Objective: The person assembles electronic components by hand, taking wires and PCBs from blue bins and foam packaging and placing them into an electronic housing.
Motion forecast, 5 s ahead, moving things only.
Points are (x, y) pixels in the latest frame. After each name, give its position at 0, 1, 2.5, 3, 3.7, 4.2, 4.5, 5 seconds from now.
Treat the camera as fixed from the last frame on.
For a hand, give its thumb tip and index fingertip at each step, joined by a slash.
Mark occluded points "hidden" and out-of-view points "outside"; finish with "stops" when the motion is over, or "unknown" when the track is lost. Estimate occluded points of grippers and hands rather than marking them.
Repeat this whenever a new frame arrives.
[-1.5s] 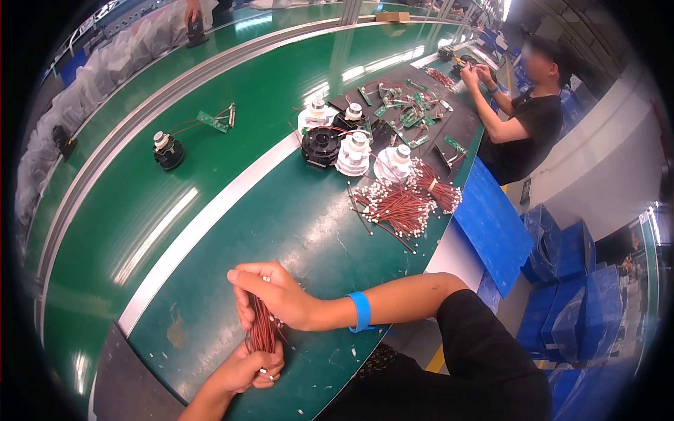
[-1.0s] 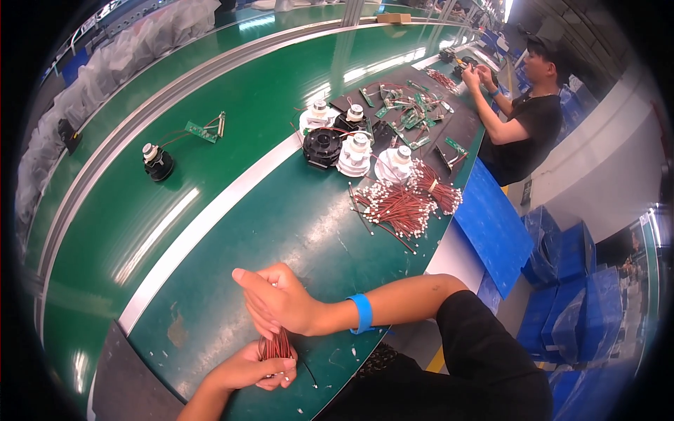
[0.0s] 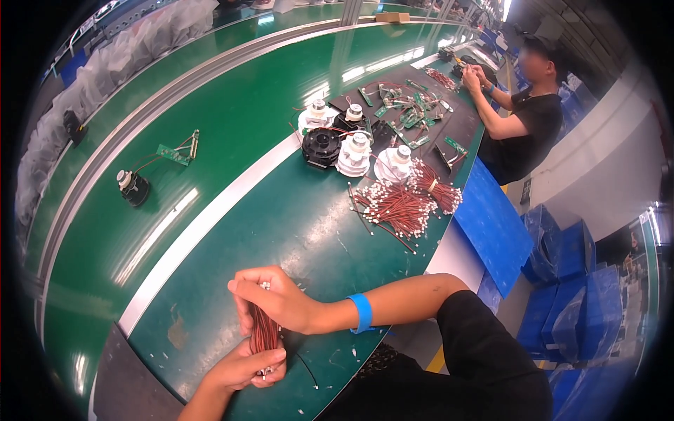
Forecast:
bundle of red wires with white connectors: (263, 330) (279, 351) (280, 355) (264, 334) (218, 295) (251, 289) (299, 237) (319, 224)
left hand: (279, 351)/(275, 365) (297, 369)/(301, 367) (300, 371)/(295, 377) (285, 357)/(273, 361) (234, 300)/(251, 316) (296, 336)/(278, 304) (286, 335)/(282, 311) (265, 327)/(267, 322)
right hand: (231, 278)/(249, 307) (237, 302)/(272, 329) (233, 304)/(280, 335) (233, 279)/(254, 321) (238, 312)/(222, 289) (232, 307)/(236, 313) (284, 246)/(295, 253) (328, 245)/(335, 217)

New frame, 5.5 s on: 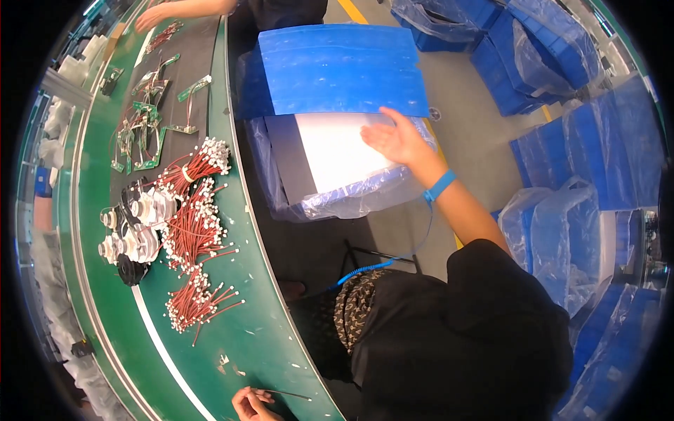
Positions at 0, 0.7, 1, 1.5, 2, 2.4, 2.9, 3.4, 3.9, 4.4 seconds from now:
blue plastic cover sheet: (343, 69) (448, 73) (546, 109) (500, 152) (439, 236) (370, 220) (351, 212) stops
white foam sheet: (342, 145) (342, 145) (342, 145) (342, 145) (342, 145) (342, 145) (342, 145) (343, 108) (340, 109) (349, 116)
left hand: (244, 392)/(242, 388) (249, 389)/(249, 386) (251, 388)/(250, 384) (253, 390)/(253, 385) (244, 390)/(242, 384) (242, 392)/(240, 387) (245, 391)/(244, 386) (256, 388)/(254, 384) (244, 382)/(242, 377) (236, 382)/(233, 376)
right hand: (375, 113)/(364, 125) (538, 83)/(530, 75) (610, 179)/(607, 172) (558, 181)/(558, 179) (494, 216)/(490, 212) (397, 212)/(395, 203) (397, 210)/(395, 206) (394, 152)/(400, 145) (394, 145)/(397, 137) (415, 125)/(413, 111)

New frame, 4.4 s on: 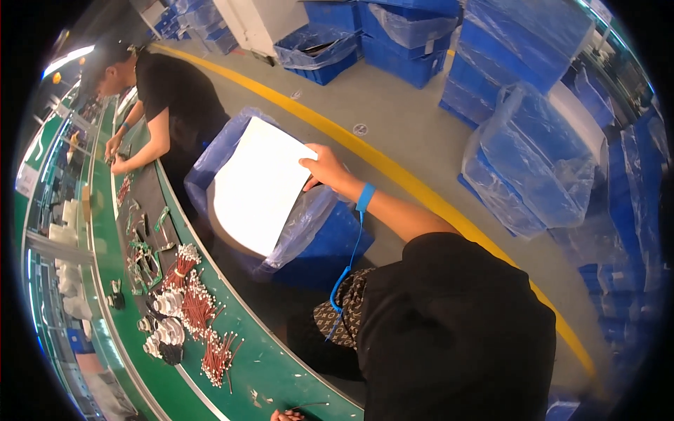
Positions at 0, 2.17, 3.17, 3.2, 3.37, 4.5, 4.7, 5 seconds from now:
white foam sheet: (261, 184) (460, 78) (555, 148) (555, 148) (563, 145) (544, 142) (547, 149) (539, 150)
left hand: (281, 417)/(278, 413) (288, 410)/(287, 407) (266, 402)/(265, 399) (264, 402)/(263, 399) (259, 401)/(258, 398) (266, 411)/(264, 409) (266, 414)/(263, 412) (265, 417)/(263, 414)
right hand: (301, 161)/(300, 150) (496, 123)/(492, 120) (544, 155)/(547, 152) (545, 154)/(548, 151) (546, 142)/(548, 135) (538, 163)/(536, 166) (533, 156)/(528, 152) (546, 146)/(537, 139)

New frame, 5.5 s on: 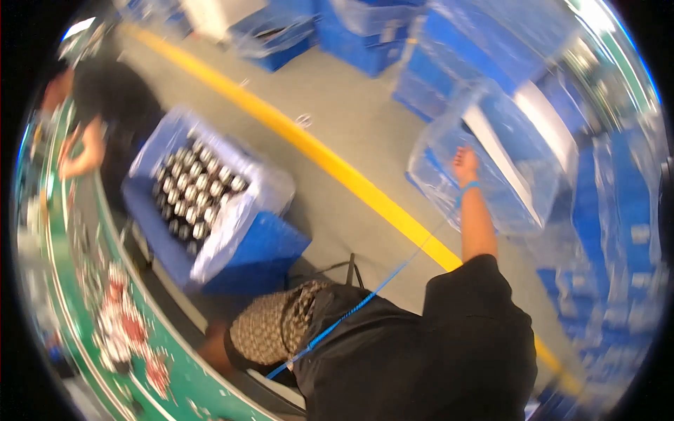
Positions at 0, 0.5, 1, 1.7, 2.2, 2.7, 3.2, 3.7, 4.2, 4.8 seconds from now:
left hand: outside (227, 420)/(225, 417) outside/(234, 418) outside/(237, 418) outside outside/(236, 419) (229, 414)/(229, 409) (217, 418)/(217, 412) (218, 414)/(216, 410) outside
right hand: (467, 143)/(457, 147) (283, 176)/(286, 177) (219, 224)/(199, 203) (225, 216)/(211, 209) (232, 229)/(210, 222) (228, 227)/(206, 214) (231, 204)/(221, 200) (219, 203)/(200, 194) (219, 200)/(200, 196) (218, 231)/(199, 221)

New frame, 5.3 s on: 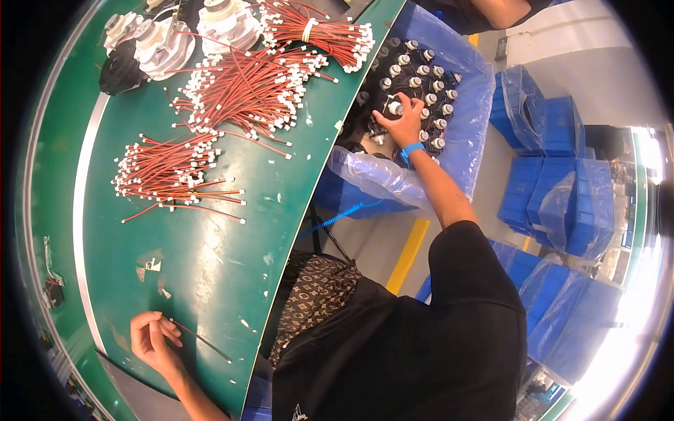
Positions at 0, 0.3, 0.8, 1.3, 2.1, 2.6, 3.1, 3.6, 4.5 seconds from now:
black housing with white motor: hidden hidden hidden hidden (72, 291) (77, 227) (77, 227) (84, 208) (145, 337)
black housing with white motor: hidden hidden hidden hidden (111, 308) (121, 241) stops
black housing with white motor: (393, 109) (409, 93) (475, 102) (491, 91) hidden hidden (191, 275) (183, 266) (183, 266)
black housing with white motor: hidden hidden hidden hidden hidden hidden (165, 239) (215, 245) (207, 265)
left hand: (148, 319)/(154, 314) (154, 311)/(159, 307) (159, 304)/(166, 300) (158, 303)/(165, 298) (121, 304)/(107, 284) (131, 284)/(111, 264) (128, 290)/(111, 276) (79, 226)/(53, 189) (179, 343)/(124, 323)
right hand: (378, 113)/(401, 95) (433, 87)/(410, 92) (507, 92)/(473, 80) (521, 61)/(490, 56) unknown

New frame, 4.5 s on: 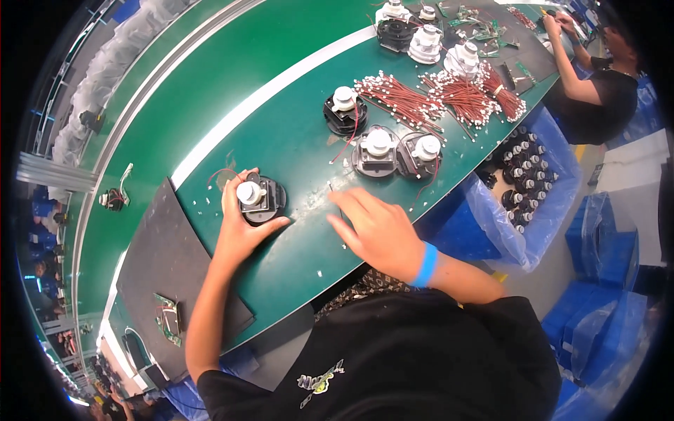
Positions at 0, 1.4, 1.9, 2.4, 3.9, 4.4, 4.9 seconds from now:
single red-black wire: (338, 210) (255, 181) (270, 173) (256, 189) (246, 202) stops
black housing with white motor: (259, 197) (237, 195) (240, 199) (237, 205) (227, 206) stops
left hand: (286, 224)/(248, 174) (227, 214)/(206, 178) (253, 216)/(226, 174) (256, 215)/(223, 169) (251, 212)/(222, 172) (247, 211)/(223, 171) (243, 206)/(223, 171)
right hand: (336, 220)/(336, 203) (253, 177)/(249, 173) (258, 178)/(257, 177) (257, 188)/(258, 186) (251, 200)/(252, 194) (247, 199)/(248, 194) (246, 198)/(247, 192)

